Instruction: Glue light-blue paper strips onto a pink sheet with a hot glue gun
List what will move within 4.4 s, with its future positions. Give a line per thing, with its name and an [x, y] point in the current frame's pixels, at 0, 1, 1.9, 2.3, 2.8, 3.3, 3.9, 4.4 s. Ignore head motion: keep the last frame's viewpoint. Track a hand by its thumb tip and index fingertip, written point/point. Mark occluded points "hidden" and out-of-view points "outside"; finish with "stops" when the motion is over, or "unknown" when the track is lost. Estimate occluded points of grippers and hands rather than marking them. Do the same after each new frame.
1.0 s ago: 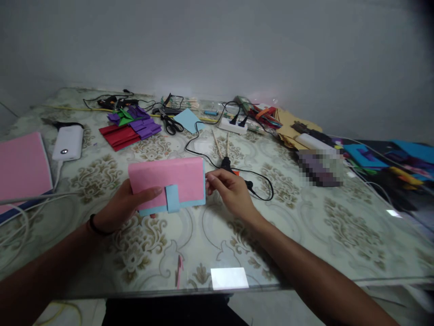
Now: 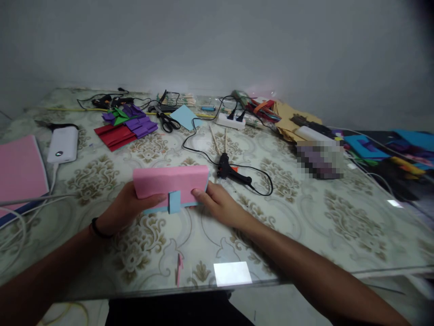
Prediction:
left hand: [166, 196]/[166, 184] [169, 194]/[143, 170] [164, 188]/[141, 173] stops
right hand: [192, 189]/[193, 198] [187, 194]/[189, 200] [186, 200]/[188, 203] [186, 199]/[188, 202] [184, 203]/[187, 206] [184, 201]/[189, 206] [184, 204]/[185, 207] [184, 202]/[189, 207]

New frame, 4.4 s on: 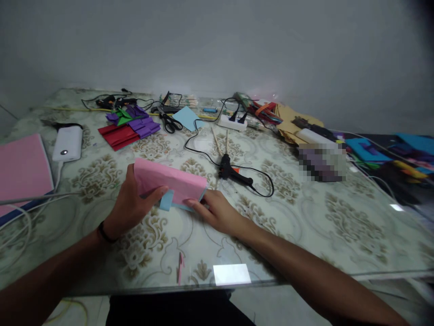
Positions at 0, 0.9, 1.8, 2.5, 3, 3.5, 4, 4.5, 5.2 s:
right hand: [186, 201]/[191, 206] [186, 201]/[191, 207] [188, 200]/[192, 206] [190, 197]/[195, 203] [190, 196]/[195, 202] [191, 195]/[195, 201] [192, 194]/[195, 199] [190, 197]/[193, 203] [188, 204]/[187, 203]

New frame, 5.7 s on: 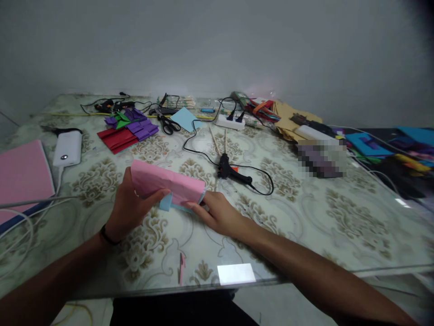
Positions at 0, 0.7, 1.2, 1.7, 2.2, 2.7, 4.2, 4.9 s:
pink paper booklet with light-blue strap: [167, 185] [172, 183] [175, 179] [174, 188] [169, 185] [173, 193] [168, 192] [169, 194]
left hand: [165, 188]/[147, 173] [170, 195]/[144, 158] [171, 204]/[180, 196] [167, 199]/[177, 192] [160, 181]/[153, 186] [167, 187]/[163, 188] [166, 191]/[164, 183] [169, 191]/[166, 180]
right hand: [187, 203]/[189, 206] [190, 194]/[190, 199] [192, 186]/[188, 193] [198, 185]/[191, 210] [205, 176]/[195, 184] [188, 193]/[192, 203] [190, 191]/[186, 196] [197, 181]/[186, 180]

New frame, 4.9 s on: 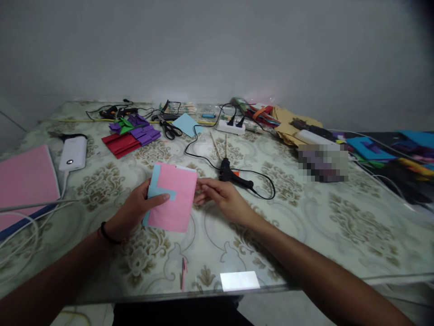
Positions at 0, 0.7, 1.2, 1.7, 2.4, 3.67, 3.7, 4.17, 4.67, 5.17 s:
pink paper booklet with light-blue strap: [171, 197] [181, 208] [184, 210] [178, 213] [159, 202] [155, 195] stops
light-blue paper sheet: [186, 124] [186, 124] [186, 124] [186, 124] [186, 124] [183, 125] [183, 125] [184, 108] [180, 69] [196, 51]
left hand: [172, 195]/[169, 184] [181, 206]/[178, 192] [182, 209]/[181, 197] [180, 210]/[181, 202] [168, 191]/[163, 176] [162, 196]/[167, 183] [161, 196]/[167, 183] [149, 164]/[156, 158] [213, 107]/[218, 125] [211, 114]/[236, 116]
right hand: [199, 185]/[187, 184] [184, 206]/[180, 197] [183, 210]/[181, 205] [184, 213]/[182, 212] [167, 193]/[169, 182] [186, 125]/[189, 121] [186, 124]/[189, 120] [187, 102]/[192, 99] [186, 62]/[188, 67] [201, 54]/[200, 57]

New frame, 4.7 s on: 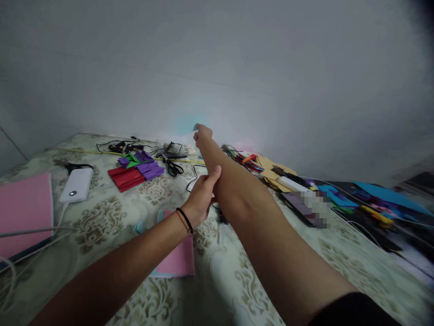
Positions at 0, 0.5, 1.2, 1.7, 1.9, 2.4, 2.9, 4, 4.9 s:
light-blue paper sheet: [189, 124] [204, 116] [225, 109] [213, 108] [211, 110] [198, 108] [201, 106] [201, 111] [203, 233]
left hand: [224, 163]/[226, 174] [223, 168]/[242, 171] [246, 172]/[243, 156] [238, 171]/[261, 173] [233, 167]/[254, 168] [222, 165]/[245, 166] [225, 165]/[250, 167] [233, 172]/[258, 176] [184, 213]/[194, 217]
right hand: [194, 120]/[195, 123] [207, 118]/[206, 120] [226, 110]/[224, 113] [220, 111]/[218, 115] [218, 112]/[216, 117] [210, 106]/[209, 113] [211, 105]/[212, 114] [210, 108]/[211, 116] [209, 209]/[208, 219]

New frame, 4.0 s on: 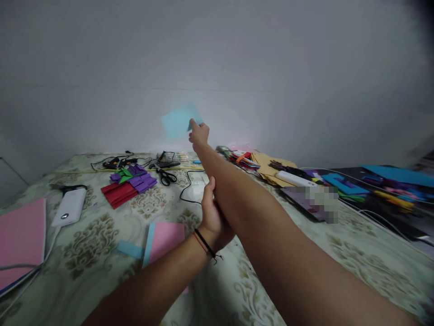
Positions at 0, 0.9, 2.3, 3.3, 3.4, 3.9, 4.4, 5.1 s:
light-blue paper sheet: [180, 120] [182, 246] [177, 250] [186, 268] [186, 277] [187, 286] [189, 291] [191, 294]
left hand: [213, 177]/[237, 179] [165, 227]/[181, 228] [188, 259]/[179, 234] [194, 265]/[195, 263] [196, 267]/[199, 288] [199, 268]/[204, 298] [206, 272]/[219, 313] [206, 283]/[217, 302]
right hand: [190, 117]/[192, 124] [190, 219]/[194, 229] [181, 258]/[191, 266] [191, 263]/[196, 259] [191, 259]/[200, 260] [192, 258]/[196, 265] [190, 259]/[202, 273] [192, 258]/[204, 272]

